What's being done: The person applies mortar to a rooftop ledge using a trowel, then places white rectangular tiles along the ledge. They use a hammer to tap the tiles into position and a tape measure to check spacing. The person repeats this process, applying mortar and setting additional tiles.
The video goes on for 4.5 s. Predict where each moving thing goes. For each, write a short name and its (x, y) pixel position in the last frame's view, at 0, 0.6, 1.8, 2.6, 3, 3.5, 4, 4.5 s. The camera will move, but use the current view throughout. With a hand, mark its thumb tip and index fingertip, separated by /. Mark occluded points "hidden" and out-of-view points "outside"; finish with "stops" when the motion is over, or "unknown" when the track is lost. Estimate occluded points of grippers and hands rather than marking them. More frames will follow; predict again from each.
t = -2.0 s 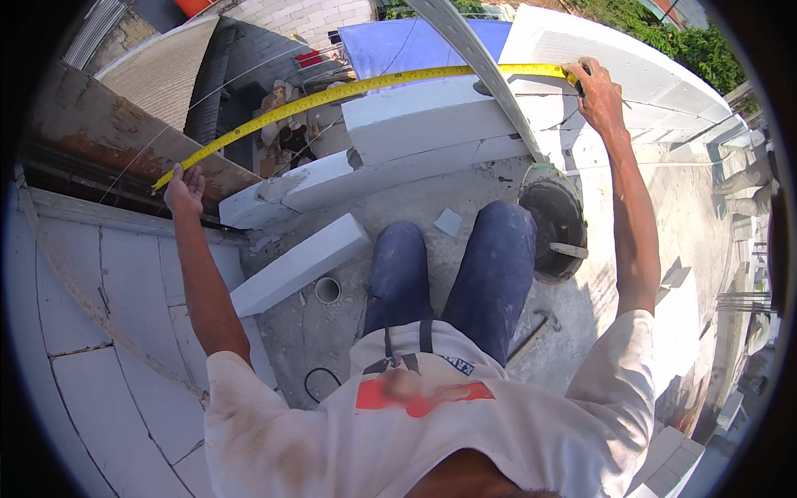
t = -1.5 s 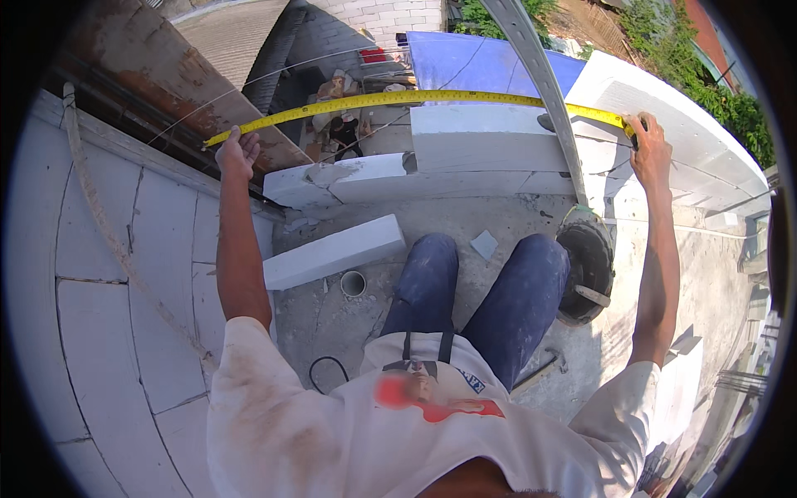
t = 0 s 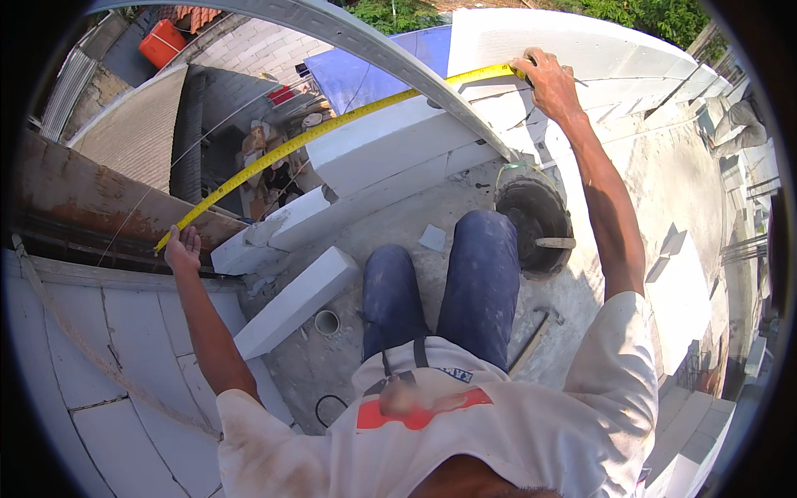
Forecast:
yellow tape measure: (519, 70) (518, 69) (519, 68) (527, 72) (552, 87) (528, 78) stops
left hand: (172, 225)/(180, 225) (168, 224)/(177, 225) (169, 223)/(178, 223) (166, 217)/(175, 215) (170, 193)/(178, 190) (161, 209)/(170, 208) (162, 215)/(170, 215) (173, 207)/(179, 207)
right hand: (541, 80)/(517, 63) (534, 76)/(512, 59) (532, 76)/(510, 60) (540, 81)/(522, 59) (564, 98)/(544, 72) (541, 85)/(519, 62) (535, 86)/(513, 63) (547, 86)/(526, 63)

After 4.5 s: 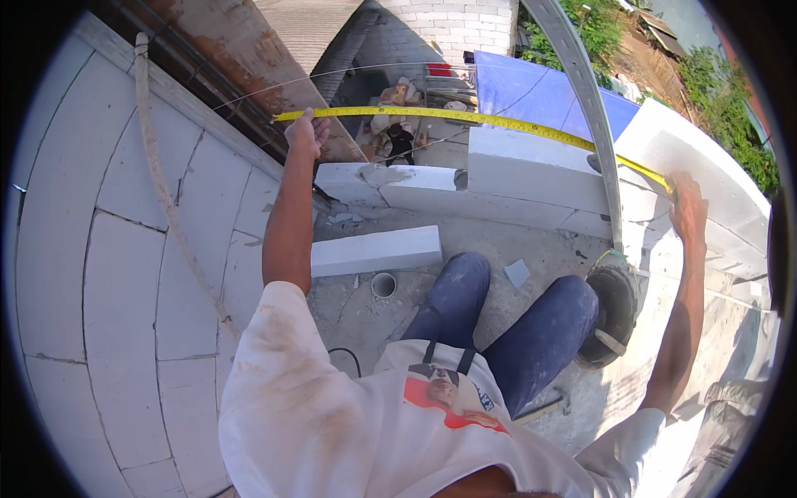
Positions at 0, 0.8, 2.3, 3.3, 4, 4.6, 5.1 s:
yellow tape measure: (670, 188) (671, 203) (537, 403) stops
long white concrete block: (375, 250) (375, 250) (376, 254) (374, 258) (368, 252) (358, 257) (356, 257)
wooden-handled trowel: (605, 339) (605, 339) (605, 339) (593, 315) (585, 298) (355, 179) (377, 179)
left hand: (311, 110)/(317, 114) (317, 106)/(327, 106) (371, 252)/(362, 228) (377, 256)/(369, 230) (372, 235)/(362, 227) (368, 235)/(365, 242) (369, 235)/(366, 241)
right hand: (679, 203)/(673, 174) (672, 218)/(671, 187) (594, 377)/(603, 374) (579, 336)/(582, 337) (581, 323)/(581, 330) (375, 203)/(377, 205) (402, 207)/(402, 186)

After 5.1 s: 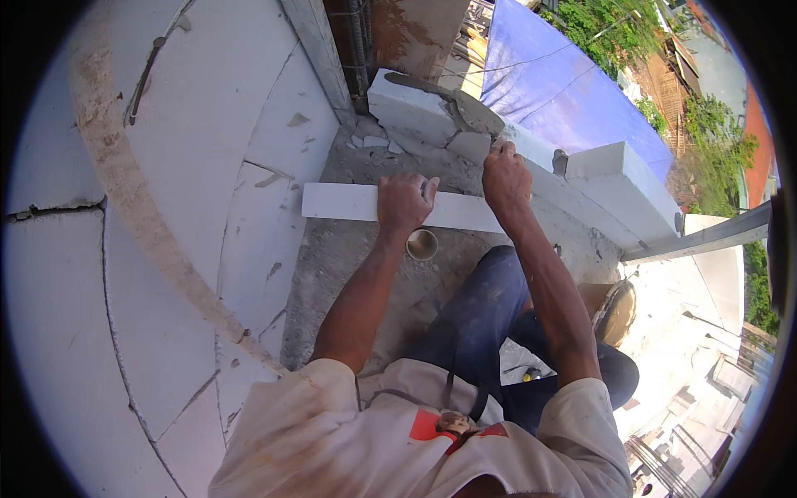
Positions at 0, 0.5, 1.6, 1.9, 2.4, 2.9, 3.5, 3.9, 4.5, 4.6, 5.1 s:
long white concrete block: (408, 207) (413, 208) (433, 215) (429, 212) (424, 211) (418, 220) (416, 221) (412, 224) (422, 225) stops
wooden-handled trowel: (479, 121) (425, 135) (600, 336) (589, 314) (613, 318) (549, 180) (496, 162) (458, 132) (596, 267) (615, 297) (597, 314)
left hand: (435, 182)/(422, 186) (416, 183)/(402, 157) (412, 180)/(404, 175) (408, 180)/(400, 173) (382, 225)/(404, 179) (378, 226)/(402, 199) (387, 232)/(407, 203) (386, 233)/(406, 203) (383, 233)/(403, 203) (378, 231)/(400, 202) (378, 226)/(399, 199)
right hand: (494, 165)/(500, 139) (460, 171)/(449, 138) (603, 353)/(604, 353) (587, 328)/(585, 331) (598, 331)/(591, 339) (534, 221)/(537, 214) (516, 194)/(519, 179) (479, 173)/(480, 154) (582, 295)/(587, 297) (603, 321)/(606, 325) (591, 326)/(592, 329)

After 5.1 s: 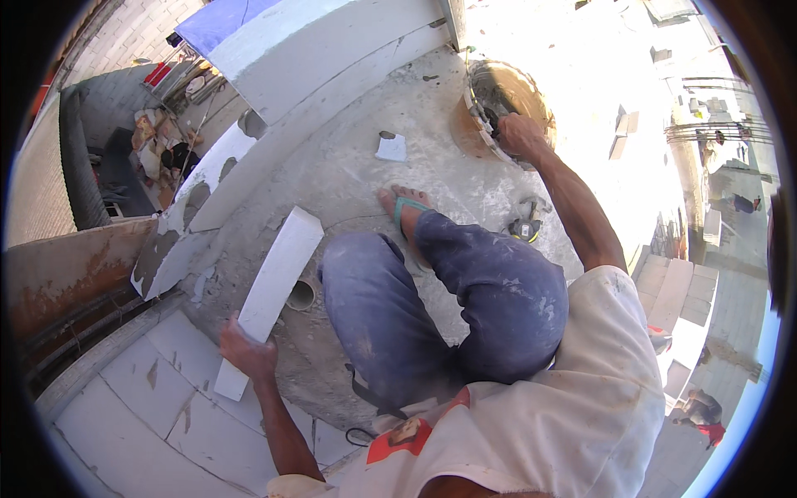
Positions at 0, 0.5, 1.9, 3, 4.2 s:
wooden-handled trowel: (496, 117) (505, 109) (274, 143) (498, 131) (328, 147)
right hand: (505, 132)/(510, 132) (524, 141)/(530, 150) (319, 169)/(307, 150) (522, 144)/(523, 141) (357, 163)/(375, 168)

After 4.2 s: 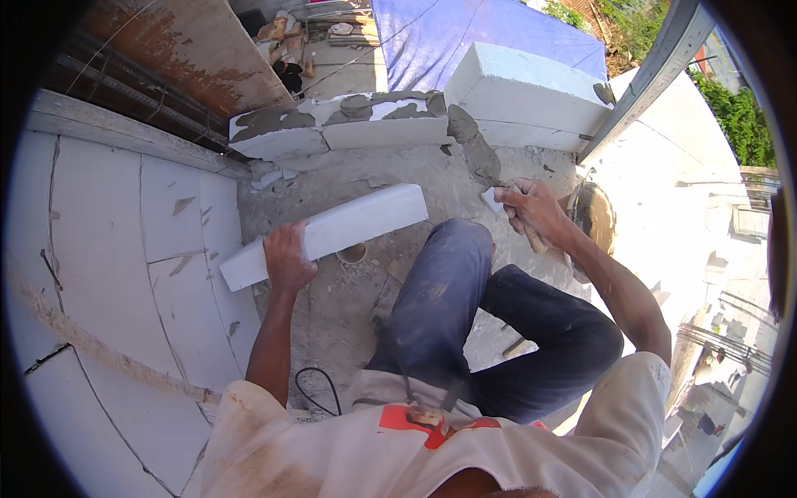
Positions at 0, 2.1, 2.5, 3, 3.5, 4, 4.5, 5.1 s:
long white concrete block: (326, 233) (309, 234) (316, 217) (347, 127) (337, 100) (387, 142) (405, 164) (316, 199)
wooden-handled trowel: (483, 164) hidden hidden hidden hidden (579, 259) stops
left hand: (304, 254)/(305, 221) (290, 260)/(278, 217) (277, 245)/(274, 207) (253, 144)/(278, 76) (221, 129)/(245, 60) (259, 208)/(250, 153) (340, 284)/(304, 242) (268, 175)/(313, 145)
right hand: (498, 189)/(504, 202) (377, 219)/(350, 187) (374, 215)/(345, 174) (420, 146)/(385, 74) (388, 98)/(346, 46) (371, 179)/(351, 160) (392, 228)/(375, 223) (320, 228)/(281, 244)

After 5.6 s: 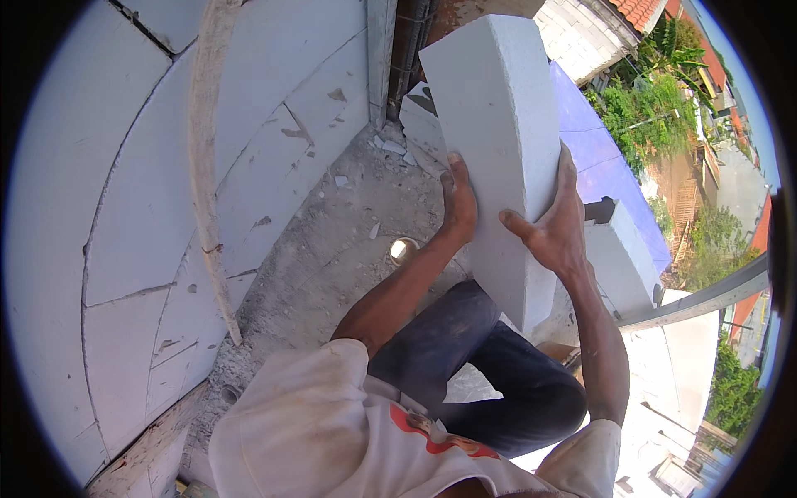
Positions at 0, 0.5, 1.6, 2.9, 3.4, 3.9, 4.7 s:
long white concrete block: (501, 168) (501, 155) (509, 142) (530, 153) (508, 140) (526, 168) (513, 152)
claw hammer: hidden hidden hidden hidden (438, 427) (461, 459) (464, 223)
left hand: (452, 152)/(482, 160) (475, 140)/(484, 157) (462, 123)/(458, 144) (486, 104)/(471, 62) (486, 100)/(506, 67) (492, 111)/(514, 76) (482, 121)/(506, 76)
right hand: (508, 216)/(566, 141) (519, 164)/(510, 92) (517, 147)/(492, 79) (529, 299)/(529, 295) (428, 423)/(429, 439) (448, 439)/(445, 440) (474, 250)/(486, 251)

